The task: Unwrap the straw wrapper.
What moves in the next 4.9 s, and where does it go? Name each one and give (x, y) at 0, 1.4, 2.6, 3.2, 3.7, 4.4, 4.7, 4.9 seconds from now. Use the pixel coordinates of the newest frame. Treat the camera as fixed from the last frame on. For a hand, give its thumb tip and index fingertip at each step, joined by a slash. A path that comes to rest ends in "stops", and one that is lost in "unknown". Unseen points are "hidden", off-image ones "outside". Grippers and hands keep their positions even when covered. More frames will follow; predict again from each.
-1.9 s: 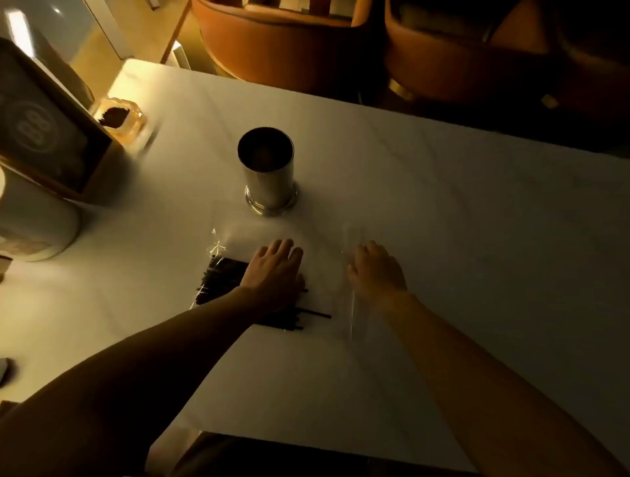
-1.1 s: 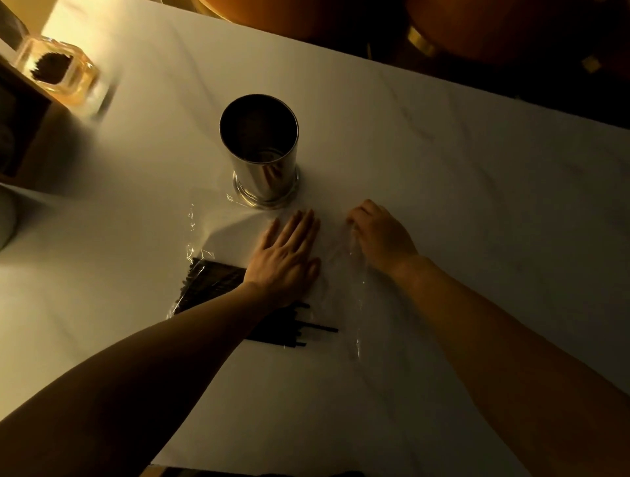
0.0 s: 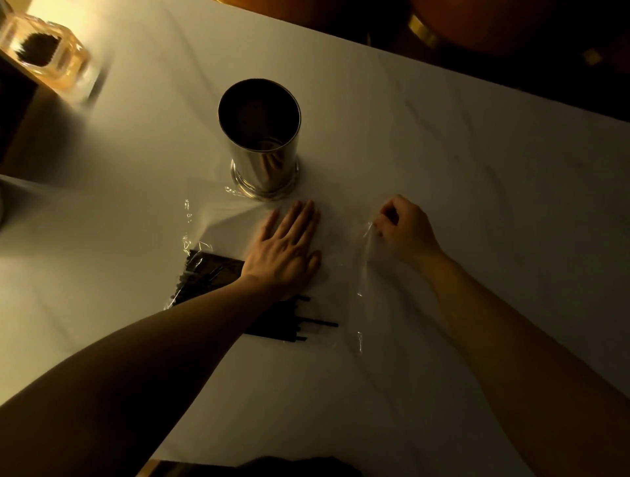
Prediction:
clear plastic wrapper bag: (276, 262) (212, 288) (203, 283) (191, 278) (191, 279) (191, 276) (182, 278) (173, 282)
left hand: (321, 250)/(315, 208) (261, 276)/(237, 225) (258, 274)/(234, 221) (230, 283)/(205, 232) (229, 319)/(202, 269) (218, 315)/(199, 274) (214, 315)/(198, 274) (195, 313)/(179, 274)
right hand: (380, 218)/(384, 223) (308, 261)/(315, 272) (297, 314)/(304, 330) (293, 304)/(300, 320) (302, 318)/(306, 329) (257, 266)/(286, 251) (244, 253)/(255, 260) (240, 262)/(240, 242)

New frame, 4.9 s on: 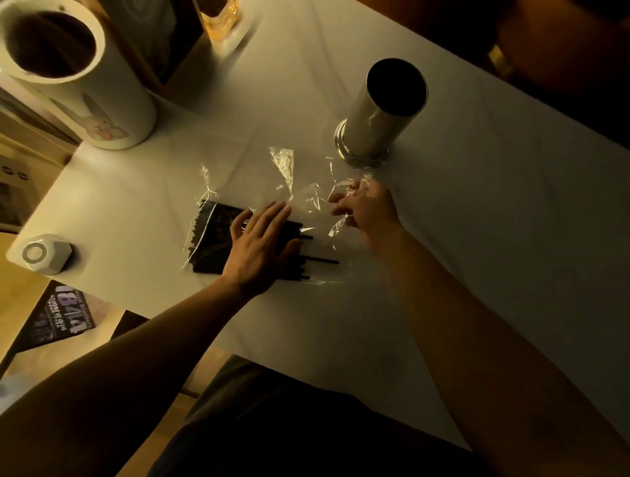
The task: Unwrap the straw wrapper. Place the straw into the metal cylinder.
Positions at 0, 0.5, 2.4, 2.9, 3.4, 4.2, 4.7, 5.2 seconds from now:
clear plastic wrapper bag: (282, 209) (267, 201) outside outside outside outside outside outside
bundle of black straws: (247, 242) (254, 241) (279, 46) (292, 43) (313, 46) (344, 45) (350, 46) (381, 63)
left hand: (296, 237)/(286, 205) (201, 214)/(178, 203) unknown
right hand: (342, 205)/(345, 189) (337, 166)/(338, 157) outside outside outside outside outside outside

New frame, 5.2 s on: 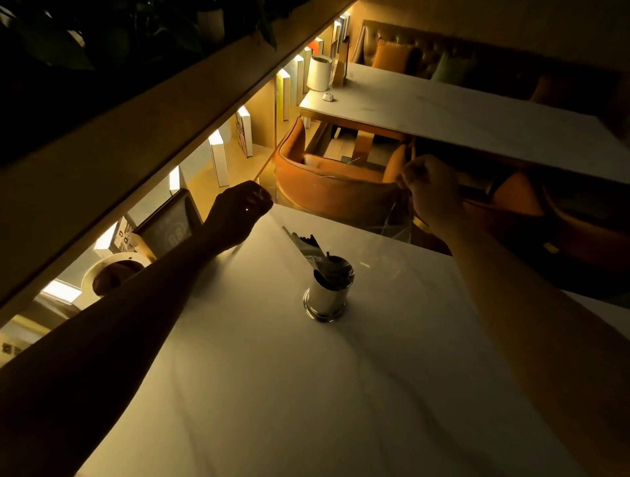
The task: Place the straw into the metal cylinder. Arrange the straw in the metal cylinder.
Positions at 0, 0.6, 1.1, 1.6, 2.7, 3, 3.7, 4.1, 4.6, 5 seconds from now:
clear plastic wrapper bag: (330, 218) (355, 200) (357, 212) (367, 206) (243, 330) (239, 347) (229, 329) (232, 325) stops
bundle of black straws: (321, 260) (330, 268) (332, 269) (332, 269) (332, 269) (325, 271) (315, 266) (317, 260) (310, 251) (310, 251)
left hand: (269, 201)/(263, 199) (287, 160)/(287, 167) (290, 175)/(294, 180) (299, 203)/(299, 203) (213, 325)/(209, 314) (220, 358)/(210, 331) (289, 322)/(275, 292) stops
right hand: (407, 168)/(406, 169) (448, 161)/(447, 161) (445, 186)/(441, 187) (455, 170)/(453, 172) (312, 280)/(316, 286) (315, 287)/(330, 260) (312, 265)/(319, 260) (342, 256)/(342, 256) (347, 254)/(349, 245) (307, 259)/(312, 257)

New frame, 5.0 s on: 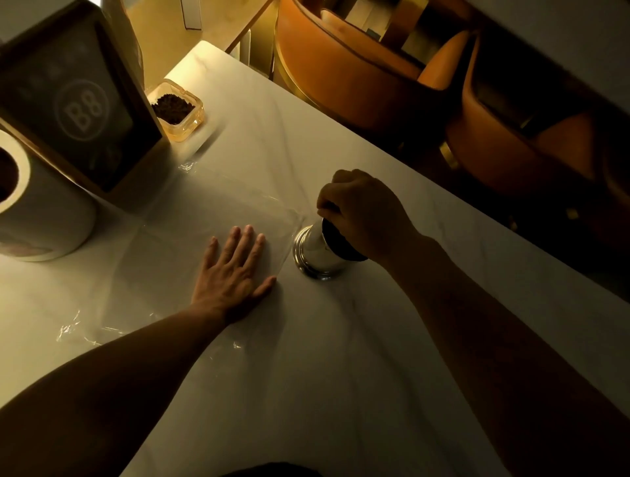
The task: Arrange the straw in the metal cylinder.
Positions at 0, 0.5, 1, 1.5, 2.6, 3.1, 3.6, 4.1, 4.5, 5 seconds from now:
single black straw: hidden (405, 219) (436, 158) (422, 190) hidden hidden hidden hidden hidden hidden
single black straw: hidden hidden hidden hidden hidden (414, 195) (410, 221) (423, 229) (416, 218) hidden
right hand: (317, 204)/(324, 201) (424, 215)/(427, 207) (402, 220)/(405, 209) (373, 209)/(379, 202) (348, 217)/(353, 202) (512, 191)/(493, 180) (460, 254)/(439, 246) (486, 256)/(459, 259) (465, 197)/(441, 207) (353, 204)/(364, 185)

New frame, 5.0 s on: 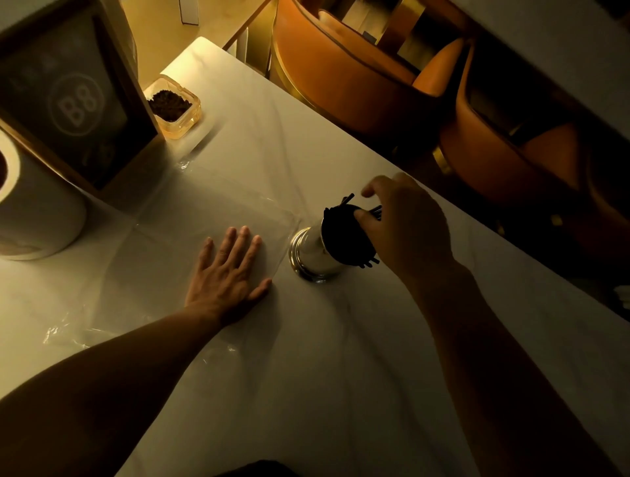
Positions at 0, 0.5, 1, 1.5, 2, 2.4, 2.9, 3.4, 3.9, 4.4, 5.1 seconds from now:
single black straw: hidden hidden (387, 215) (421, 253) (433, 205) hidden hidden hidden hidden hidden hidden
right hand: (355, 209)/(366, 191) (318, 208)/(334, 204) (418, 208)/(420, 208) (447, 275)/(432, 250) (388, 208)/(373, 222) (376, 202)/(389, 201) (321, 240)/(368, 190) (338, 202)/(344, 201) (349, 216)/(357, 217) (358, 233)/(359, 237) (344, 248)/(349, 245)

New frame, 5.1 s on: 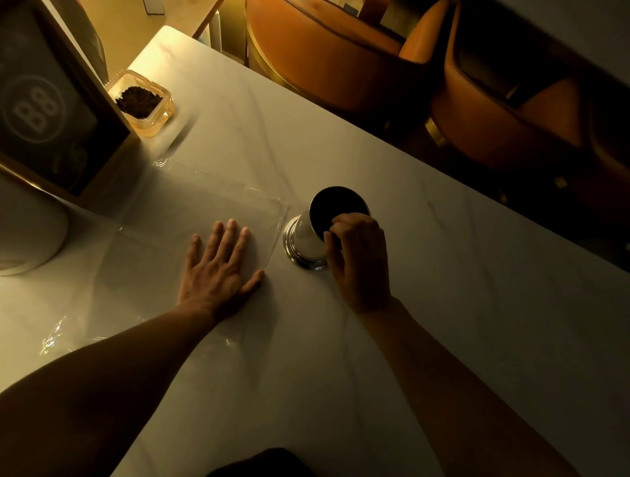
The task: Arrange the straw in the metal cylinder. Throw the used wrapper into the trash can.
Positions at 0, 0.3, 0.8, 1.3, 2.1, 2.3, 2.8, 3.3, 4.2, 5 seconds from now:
clear plastic wrapper bag: (173, 267) (173, 267) (173, 267) (173, 267) (194, 304) (195, 308) (190, 310) (191, 335) outside outside
left hand: (261, 268)/(243, 226) (262, 269)/(243, 225) (262, 270)/(243, 227) (261, 270)/(243, 226) (214, 299)/(235, 259) (199, 307)/(209, 268) (132, 329)/(133, 282) (112, 325)/(111, 322) (237, 420)/(236, 425) outside
right hand: (330, 232)/(334, 228) (327, 236)/(321, 205) (322, 237)/(323, 219) (325, 257)/(347, 219) (239, 339)/(254, 297) (244, 343)/(258, 302) (229, 342)/(240, 304) (261, 328)/(258, 335) outside outside

